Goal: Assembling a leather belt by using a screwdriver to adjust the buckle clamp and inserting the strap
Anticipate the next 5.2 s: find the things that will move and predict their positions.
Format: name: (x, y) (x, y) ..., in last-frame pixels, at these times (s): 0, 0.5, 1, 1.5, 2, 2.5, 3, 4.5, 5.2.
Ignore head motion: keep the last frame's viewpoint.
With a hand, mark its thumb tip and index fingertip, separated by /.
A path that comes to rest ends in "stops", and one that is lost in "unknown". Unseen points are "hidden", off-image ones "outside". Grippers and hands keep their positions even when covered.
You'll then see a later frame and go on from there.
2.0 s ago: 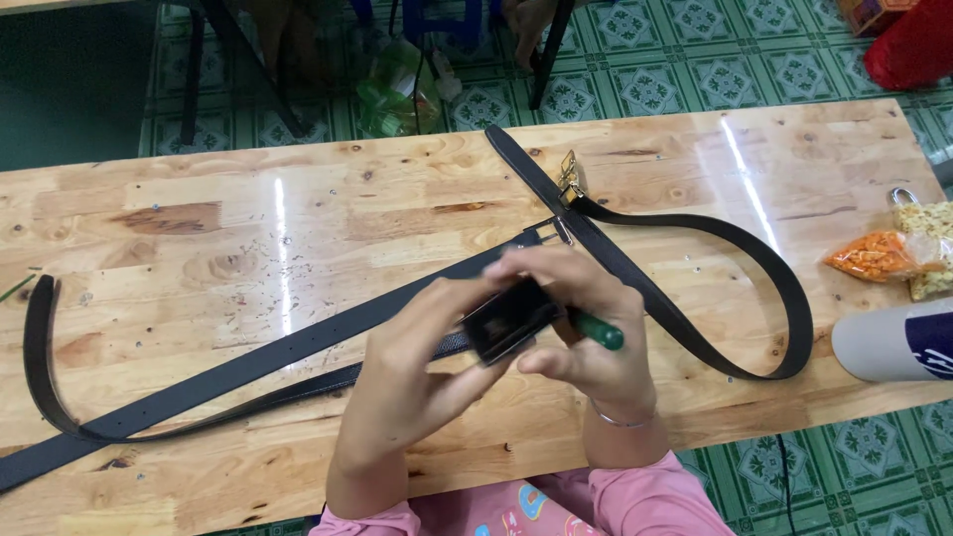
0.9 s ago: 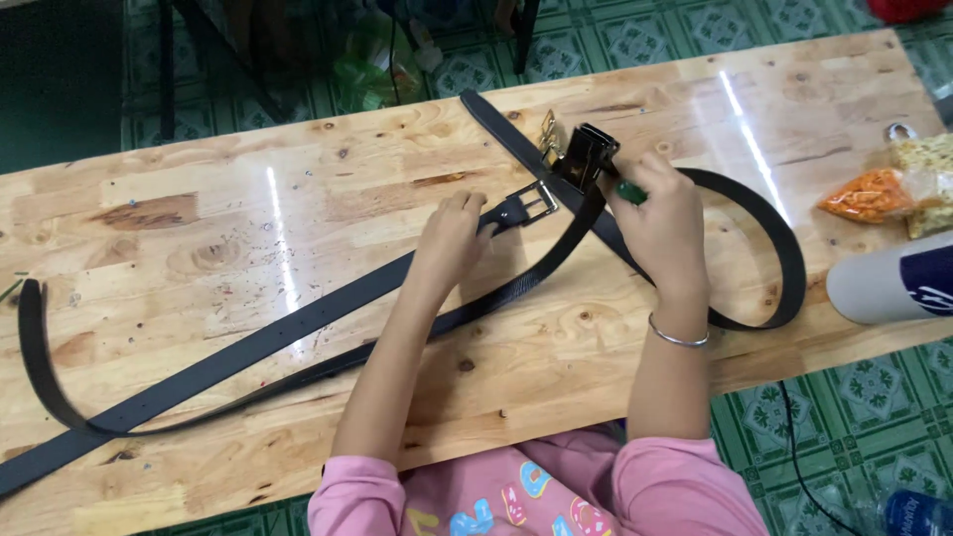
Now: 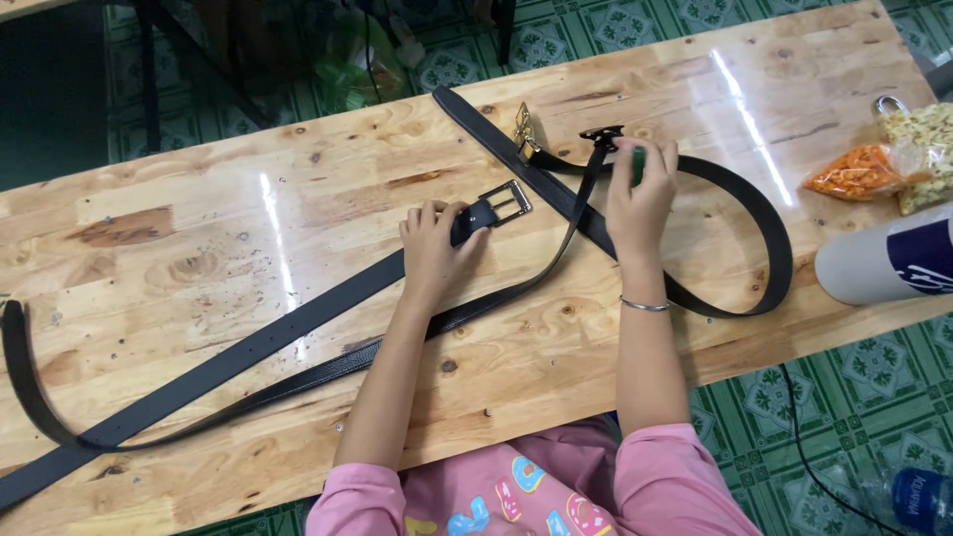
green-handled screwdriver: (637, 164) (525, 203) (508, 215) (508, 217) (508, 216) (505, 218) (504, 216) (498, 209) (493, 207)
right hand: (630, 142)/(617, 142) (527, 189)/(519, 199) (506, 208)/(502, 209) (508, 212)/(504, 208) (508, 212)/(502, 212) (497, 208)/(501, 215) (499, 206)/(508, 208) (501, 204)/(499, 183) (495, 209)/(496, 193)

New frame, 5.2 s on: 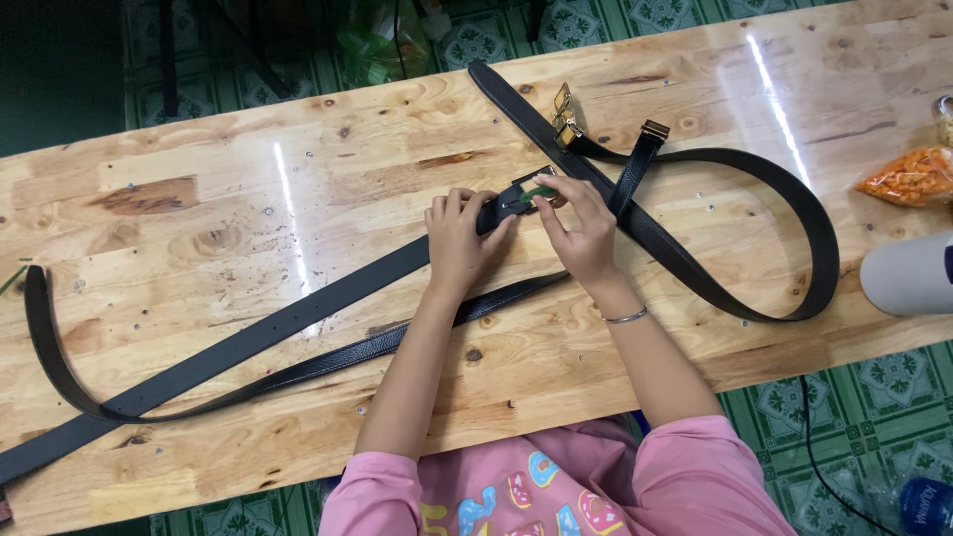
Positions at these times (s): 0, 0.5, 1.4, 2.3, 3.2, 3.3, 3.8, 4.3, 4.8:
green-handled screwdriver: (533, 195) (529, 197) (529, 197) (530, 198) (531, 196) (530, 197) (534, 194) (554, 180) (559, 199)
right hand: (535, 197)/(539, 181) (537, 197)/(539, 181) (536, 201)/(538, 184) (541, 199)/(542, 188) (538, 198)/(536, 185) (536, 200)/(533, 186) (538, 198)/(538, 181) (557, 184)/(563, 157) (566, 206)/(574, 182)

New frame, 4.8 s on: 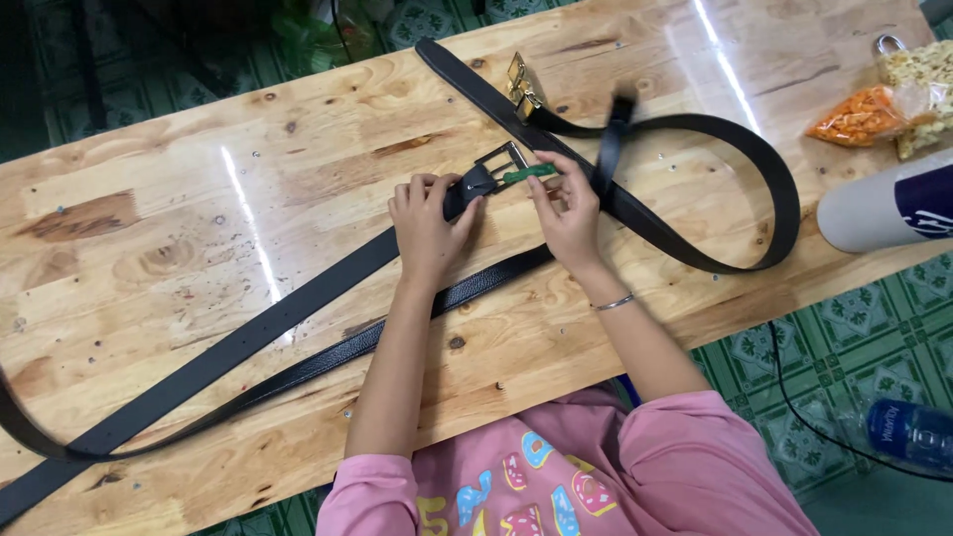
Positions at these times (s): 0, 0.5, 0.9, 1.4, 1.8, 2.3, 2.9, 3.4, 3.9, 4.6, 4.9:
green-handled screwdriver: (524, 174) (523, 177) (523, 156) (507, 169) (506, 171) (495, 179) stops
right hand: (532, 180)/(537, 154) (529, 180)/(541, 150) (535, 155)/(532, 142) (519, 165)/(516, 156) (516, 166)/(513, 159) (491, 186)/(500, 150) (500, 175)/(500, 152) (504, 173)/(511, 146) (501, 175)/(506, 147) stops

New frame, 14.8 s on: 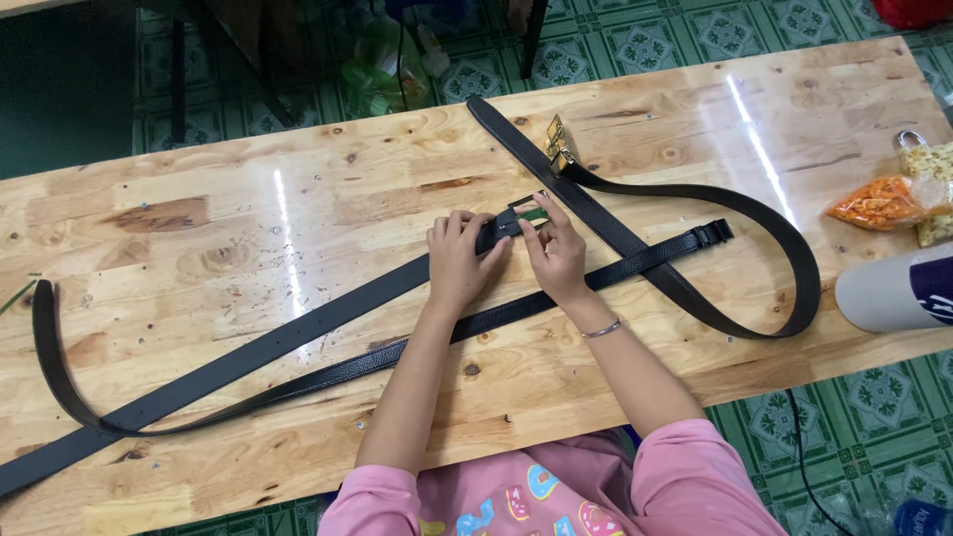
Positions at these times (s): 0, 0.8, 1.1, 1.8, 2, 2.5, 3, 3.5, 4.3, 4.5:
right hand: (527, 223)/(539, 194) (526, 223)/(536, 197) (525, 222)/(534, 196) (523, 224)/(526, 193) (521, 227)/(520, 199) (520, 225)/(540, 196) (523, 225)/(534, 190) (528, 222)/(532, 189) (524, 222)/(525, 195) (525, 222)/(528, 196)

